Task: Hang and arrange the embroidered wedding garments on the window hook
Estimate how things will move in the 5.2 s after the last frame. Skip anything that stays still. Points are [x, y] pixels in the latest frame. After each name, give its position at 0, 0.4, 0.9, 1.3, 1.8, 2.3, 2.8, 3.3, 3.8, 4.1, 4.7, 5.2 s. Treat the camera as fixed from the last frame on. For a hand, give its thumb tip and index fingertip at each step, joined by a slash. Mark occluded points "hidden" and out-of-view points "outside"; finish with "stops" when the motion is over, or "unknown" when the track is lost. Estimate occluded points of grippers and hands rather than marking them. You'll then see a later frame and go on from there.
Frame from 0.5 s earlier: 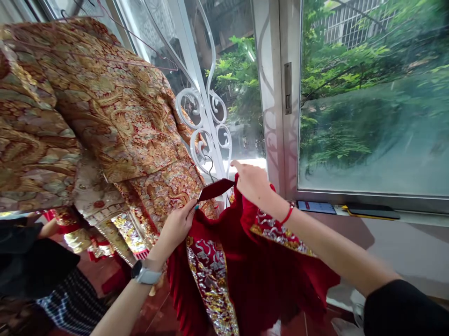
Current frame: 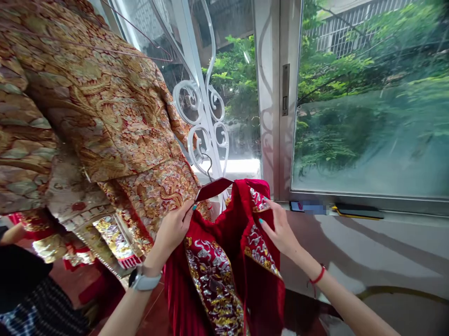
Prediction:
red embroidered velvet cape: [226, 261] [225, 262] [236, 262] [231, 268] [219, 272] [225, 267] [230, 267] [233, 273] [231, 272] [230, 277] [224, 273] [229, 267]
left hand: [191, 209]/[195, 202] [188, 208]/[192, 201] [192, 205]/[195, 198] [193, 207]/[194, 197] [213, 291]/[211, 273] [230, 304]/[218, 286] [235, 315]/[241, 306] [229, 300]/[225, 289] [226, 297]/[233, 297] [227, 292]/[234, 288] [229, 287]/[232, 278] [221, 231]/[225, 228]
right hand: [264, 219]/[265, 199] [287, 201]/[275, 195] [282, 193]/[268, 191] [271, 204]/[260, 178] [248, 232]/[242, 230] [223, 274]/[229, 281] [237, 302]/[243, 309] [219, 281]/[228, 295] [225, 273]/[232, 286] [222, 252]/[231, 264] [243, 241]/[242, 241] [249, 262]/[244, 245]

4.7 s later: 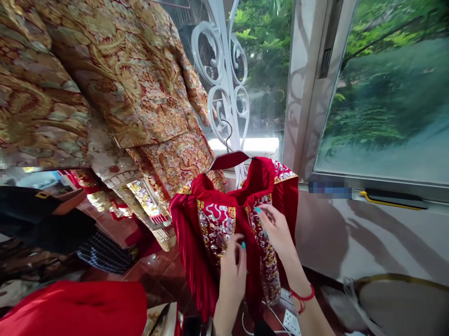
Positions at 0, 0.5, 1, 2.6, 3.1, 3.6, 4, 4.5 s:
red embroidered velvet cape: [237, 235] [242, 231] [245, 233] [241, 230] [241, 231] [238, 226] [244, 225] [249, 228]
left hand: [242, 247]/[244, 240] [235, 200]/[239, 198] [222, 210]/[217, 205] unknown
right hand: [257, 210]/[255, 210] [262, 229]/[257, 215] [274, 228]/[267, 223] [282, 170]/[278, 166] [274, 165]/[273, 171] [284, 162]/[285, 165] [297, 166]/[296, 169] [289, 181]/[294, 180]

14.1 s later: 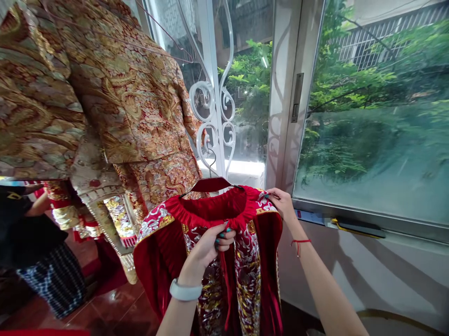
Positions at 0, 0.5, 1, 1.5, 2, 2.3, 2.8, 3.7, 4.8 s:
red embroidered velvet cape: [214, 257] [212, 257] [218, 254] [219, 260] [215, 268] [216, 271] [219, 267] [221, 268] [214, 268]
left hand: [232, 225]/[222, 233] [230, 226]/[221, 235] [222, 242]/[226, 248] [218, 265]/[221, 272] [219, 261]/[224, 285] [217, 264]/[219, 295] [204, 263]/[206, 273] [218, 249]/[227, 254] [75, 300]/[66, 290]
right hand: [265, 195]/[265, 195] [258, 196]/[255, 198] [243, 242]/[236, 243] [220, 247]/[208, 245] [219, 254]/[211, 247] [215, 253]/[207, 243] [223, 252]/[208, 254] [233, 248]/[222, 251] [251, 228]/[247, 232]

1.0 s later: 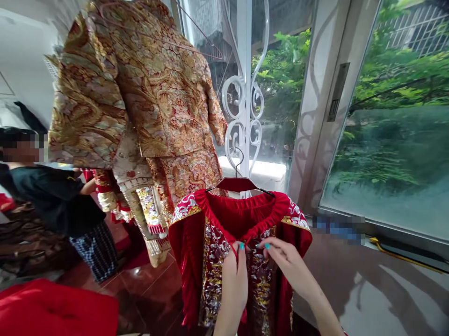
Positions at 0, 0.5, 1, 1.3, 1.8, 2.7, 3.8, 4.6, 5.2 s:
red embroidered velvet cape: [240, 257] [242, 263] [239, 272] [240, 276] [243, 272] [245, 273] [237, 271] [244, 275] [236, 271]
left hand: [245, 245]/[249, 251] [240, 268]/[243, 276] [245, 267]/[250, 294] [243, 269]/[245, 303] [228, 264]/[229, 275] [242, 252]/[251, 259] [115, 278]/[108, 267] [259, 254]/[265, 240] [236, 220]/[240, 221]
right hand: [269, 249]/[260, 248] [243, 250]/[231, 246] [243, 258]/[234, 248] [239, 256]/[231, 244] [246, 256]/[231, 255] [258, 254]/[248, 256] [277, 235]/[270, 237] [283, 256]/[277, 271] [326, 267]/[327, 293]

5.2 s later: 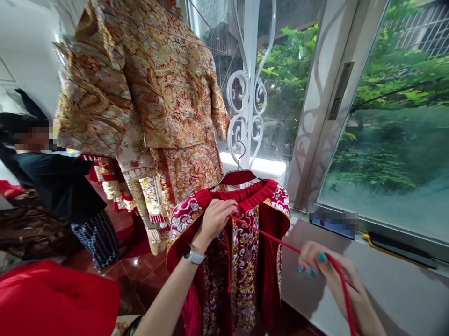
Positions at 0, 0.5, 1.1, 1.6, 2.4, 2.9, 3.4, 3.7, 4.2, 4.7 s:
left hand: [233, 208]/[237, 210] [229, 210]/[238, 211] [234, 218]/[239, 213] [212, 212]/[216, 210] [217, 241]/[217, 248] [227, 227]/[232, 217] [237, 215]/[244, 212] [229, 211]/[236, 211] [218, 210]/[219, 212] [218, 219]/[216, 227]
right hand: [313, 249]/[312, 272] [237, 223]/[234, 217] [251, 213]/[244, 209] [240, 212]/[238, 215] [241, 218]/[238, 214] [257, 215]/[251, 218] [235, 216]/[236, 222] [242, 207]/[237, 215] [250, 200]/[245, 210] [258, 211]/[262, 217]

